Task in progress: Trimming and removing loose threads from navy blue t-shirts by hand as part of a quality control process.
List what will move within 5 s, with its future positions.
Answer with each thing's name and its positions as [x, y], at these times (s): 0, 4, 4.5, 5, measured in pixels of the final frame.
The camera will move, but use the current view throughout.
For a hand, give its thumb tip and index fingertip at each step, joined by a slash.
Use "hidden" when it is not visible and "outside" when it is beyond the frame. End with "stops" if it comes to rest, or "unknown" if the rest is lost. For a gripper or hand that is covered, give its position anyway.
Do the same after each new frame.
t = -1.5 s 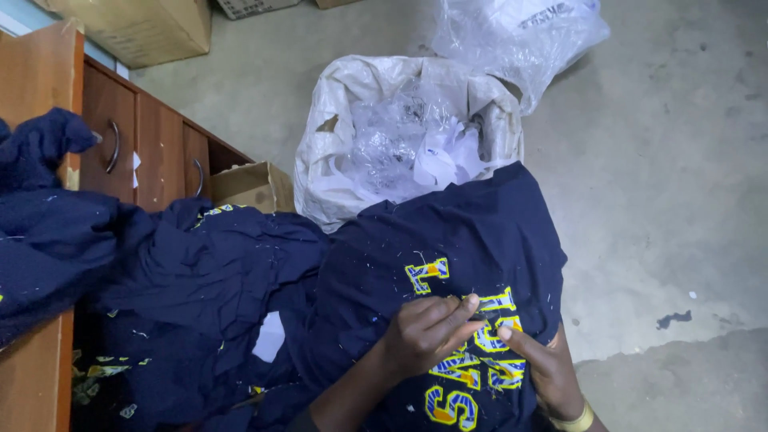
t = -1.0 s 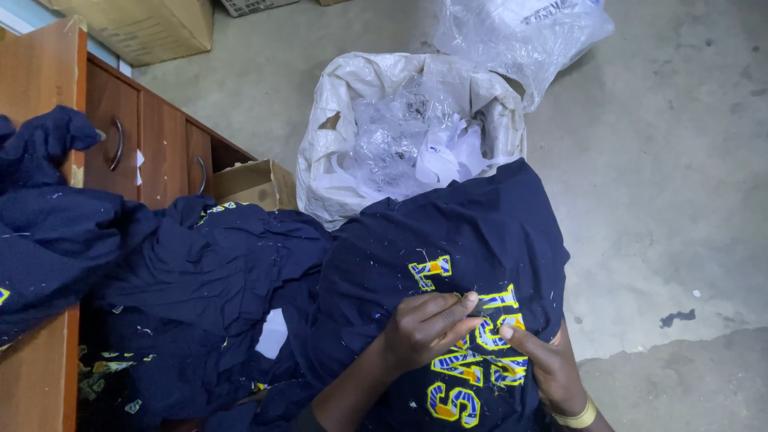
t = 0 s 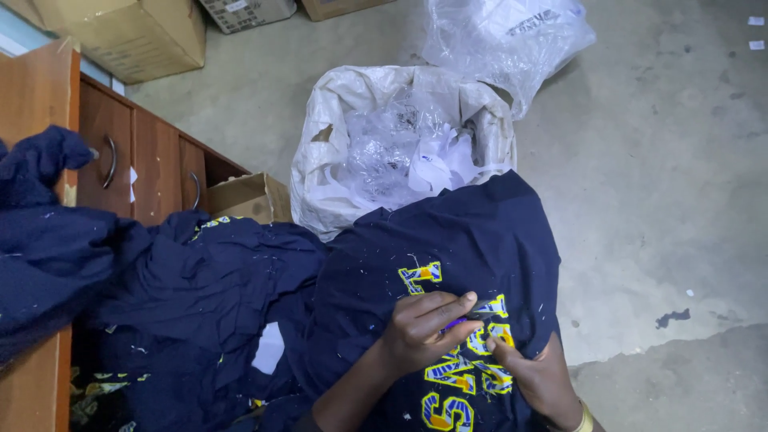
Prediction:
navy t-shirt with yellow lettering: [438, 288] [221, 327] stops
navy t-shirt with yellow lettering: hidden [425, 283] [444, 291] [379, 278]
purple thread snips: [469, 317] [209, 361] [324, 247] [131, 282]
left hand: [479, 320]/[472, 299] [230, 356]/[239, 359] [350, 250]/[337, 243] [157, 244]/[162, 253]

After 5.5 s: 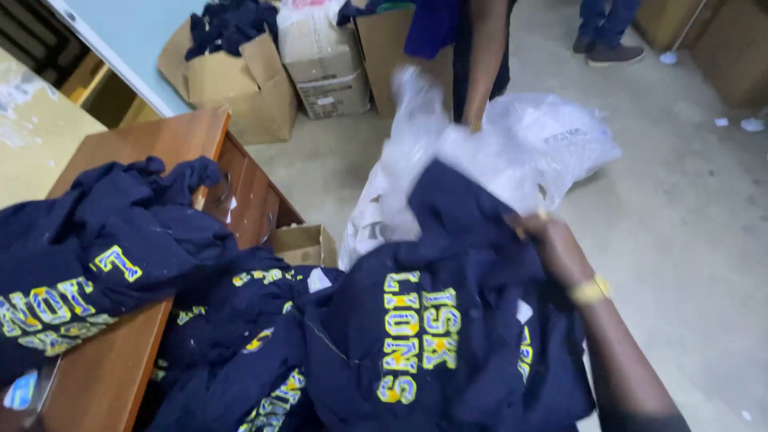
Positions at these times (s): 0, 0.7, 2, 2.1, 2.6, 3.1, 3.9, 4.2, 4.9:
navy t-shirt with yellow lettering: [444, 318] [456, 334] [467, 318] stops
purple thread snips: hidden hidden [481, 334] [483, 337] [495, 320] [496, 323] [482, 307] stops
right hand: [526, 227]/[511, 223] [511, 341]/[514, 331] [505, 307]/[501, 299] [506, 307]/[502, 298] [509, 313]/[509, 307] [511, 311]/[509, 309] [513, 306]/[506, 297] stops

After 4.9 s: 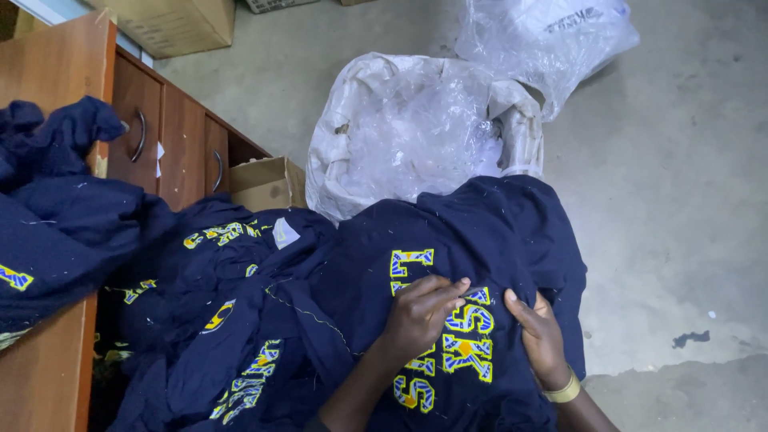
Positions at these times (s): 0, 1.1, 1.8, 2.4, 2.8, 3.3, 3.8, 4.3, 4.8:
purple thread snips: [466, 296] [462, 294] [463, 293] [452, 294] [446, 293] [445, 290] [444, 292] [447, 301] [450, 302]
left hand: [460, 296]/[467, 278] [456, 295]/[465, 279] [458, 295]/[466, 279] [446, 296]/[451, 278] [440, 295]/[445, 278] [437, 292]/[444, 276] [438, 292]/[445, 276] [445, 303]/[449, 284] [443, 302]/[452, 285]
right hand: [507, 290]/[498, 270] [510, 289]/[503, 269] [511, 289]/[500, 271] [518, 290]/[507, 277] [518, 291]/[516, 283] [519, 289]/[517, 282] [519, 288]/[508, 274] [519, 297]/[512, 280] [517, 298]/[509, 281]

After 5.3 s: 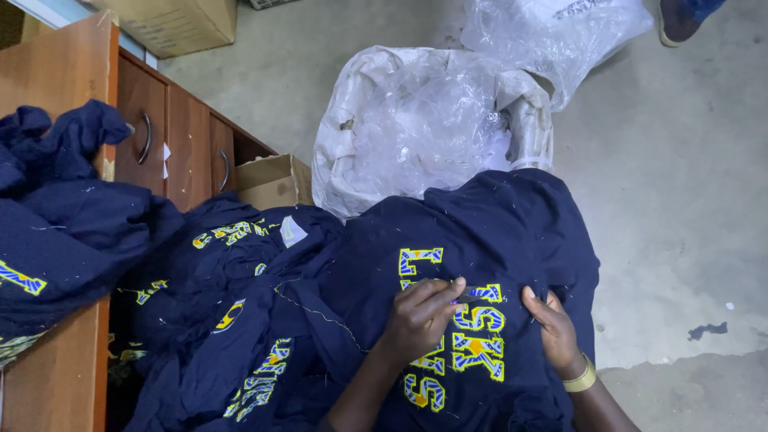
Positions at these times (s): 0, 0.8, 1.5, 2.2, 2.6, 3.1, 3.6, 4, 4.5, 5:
purple thread snips: [462, 300] [481, 301] [427, 288] [430, 292] [433, 292] [435, 293] [435, 291] [438, 292] [443, 304] [445, 313]
left hand: [459, 301]/[461, 281] [471, 310]/[479, 293] [445, 290]/[444, 266] [426, 297]/[428, 279] [428, 296]/[431, 281] [430, 295]/[437, 281] [430, 294]/[435, 280] [438, 295]/[439, 276] [441, 306]/[445, 289] [445, 318]/[447, 301]
right hand: [527, 291]/[517, 276] [511, 295]/[499, 277] [500, 310]/[483, 283] [503, 299]/[485, 295] [505, 300]/[490, 294] [505, 299]/[487, 291] [503, 313]/[489, 301] [500, 340]/[494, 310] [498, 333]/[496, 305] [500, 303]/[487, 288]

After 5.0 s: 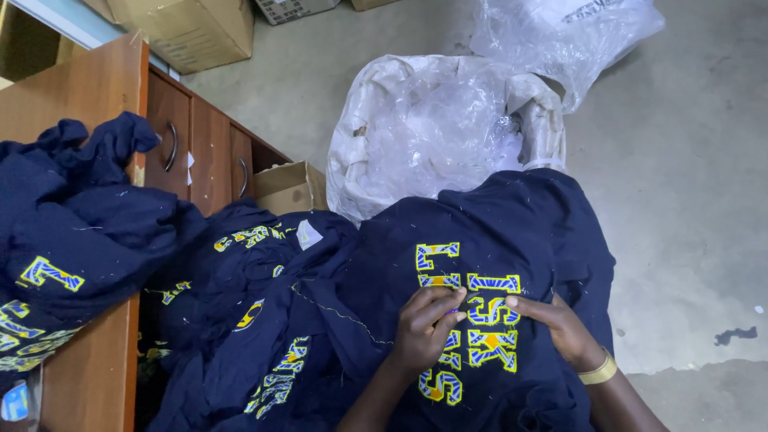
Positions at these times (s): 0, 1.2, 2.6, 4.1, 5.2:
navy t-shirt with yellow lettering: [474, 284] [474, 284] [476, 288] [475, 292] [483, 300]
purple thread snips: [462, 306] [473, 326] [489, 340] [508, 387] [525, 383]
left hand: [462, 310]/[464, 293] [467, 329]/[475, 316] [484, 346]/[489, 329] [526, 389]/[516, 360] [525, 391]/[519, 368]
right hand: [517, 298]/[504, 284] [530, 320]/[519, 304] [525, 325]/[512, 294] [535, 342]/[530, 303] [547, 353]/[532, 320]

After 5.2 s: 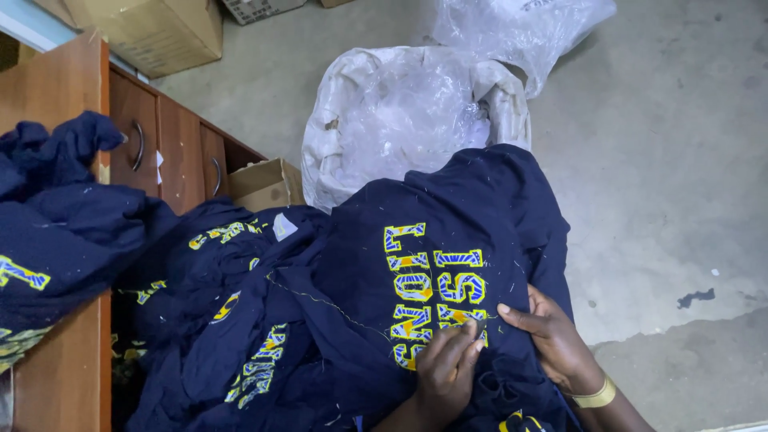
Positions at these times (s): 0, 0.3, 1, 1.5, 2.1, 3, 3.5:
purple thread snips: [478, 335] [471, 340] [471, 335] [469, 309] [457, 307] [461, 298] [464, 295]
left hand: [478, 342]/[472, 322] [479, 343]/[465, 322] [476, 339]/[466, 320] [466, 320]/[471, 302] [471, 308]/[457, 286] [469, 303]/[453, 283] [470, 301]/[456, 286]
right hand: [497, 306]/[486, 280] [499, 308]/[497, 280] [498, 312]/[497, 284] [488, 287]/[481, 268] [483, 281]/[480, 260] [482, 286]/[481, 270] [484, 284]/[483, 265]

